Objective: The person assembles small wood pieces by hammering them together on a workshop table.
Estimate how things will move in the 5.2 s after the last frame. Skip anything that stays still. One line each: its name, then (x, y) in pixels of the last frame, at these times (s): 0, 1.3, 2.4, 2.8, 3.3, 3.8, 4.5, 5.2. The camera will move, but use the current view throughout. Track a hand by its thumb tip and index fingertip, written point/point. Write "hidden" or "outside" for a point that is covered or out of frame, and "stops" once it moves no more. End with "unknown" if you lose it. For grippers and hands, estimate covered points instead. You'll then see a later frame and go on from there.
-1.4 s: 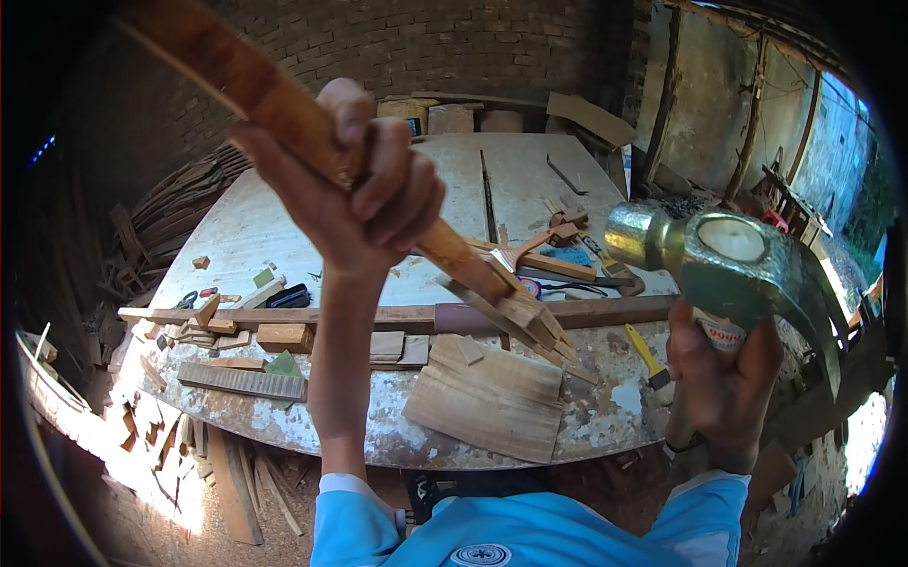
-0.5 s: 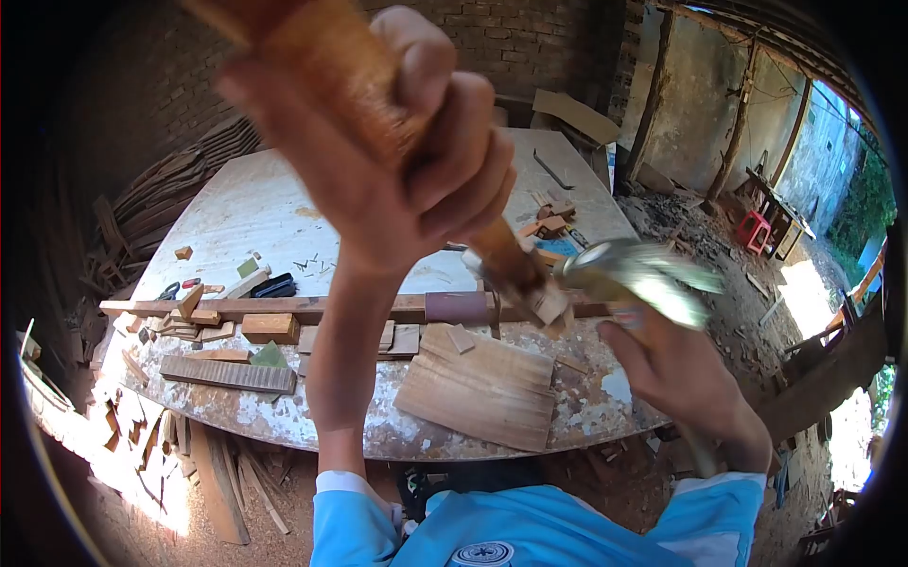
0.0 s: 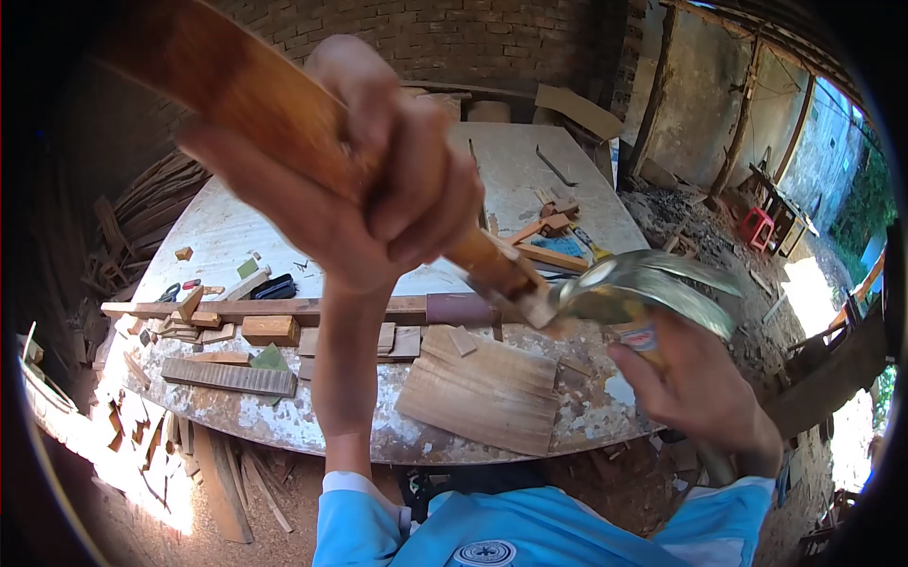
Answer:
long varnished wooden stick with attached slats: (404, 206) (331, 277) (341, 272) (344, 293) (333, 335) (337, 335) (297, 314) (311, 300)
claw hammer with wooden handle: (650, 333) (682, 360) (717, 362) (688, 364) (700, 376) (566, 353) (598, 366) (548, 385)
left hand: (203, 156)/(373, 150) (155, 243)/(181, 229) (175, 277)/(228, 250) (191, 335)/(263, 291) (161, 402)/(214, 364) (154, 406)/(207, 366) (160, 364)/(200, 316) (177, 294)/(222, 292)
right hand: (619, 366)/(623, 302) (671, 349)/(665, 331) (715, 353)/(713, 318) (647, 361)/(654, 324) (635, 410)/(645, 342) (550, 366)/(553, 344) (576, 360)/(579, 327) (544, 419)/(541, 392)

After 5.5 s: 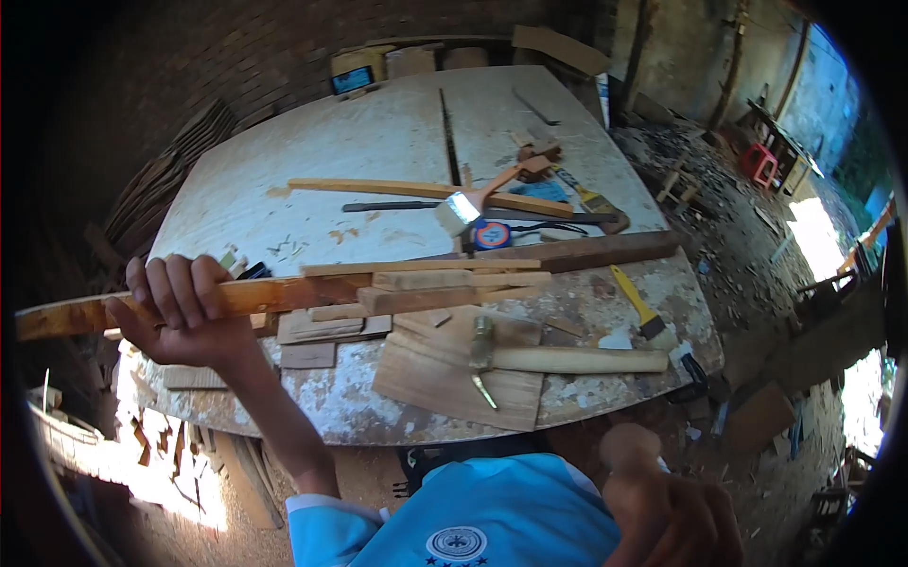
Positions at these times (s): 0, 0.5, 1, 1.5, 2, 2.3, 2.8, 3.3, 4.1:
long varnished wooden stick with attached slats: (284, 293) (309, 259) (315, 259) (313, 281) (300, 299) (292, 322) (317, 297) (436, 228) (447, 300)
left hand: (108, 303)/(141, 306) (183, 246)/(203, 266) (188, 243)/(211, 263) (182, 264)/(216, 277) (181, 269)/(212, 290) (157, 297)/(196, 322) (207, 281)/(242, 295) (212, 358)/(168, 330) (303, 422)/(280, 409)
right hand: outside outside (538, 506)/(540, 509) (444, 313)/(460, 229) (466, 332)/(450, 261) (483, 342)/(451, 271) (431, 306)/(419, 236) (578, 207)/(568, 174) (518, 250)/(506, 237)

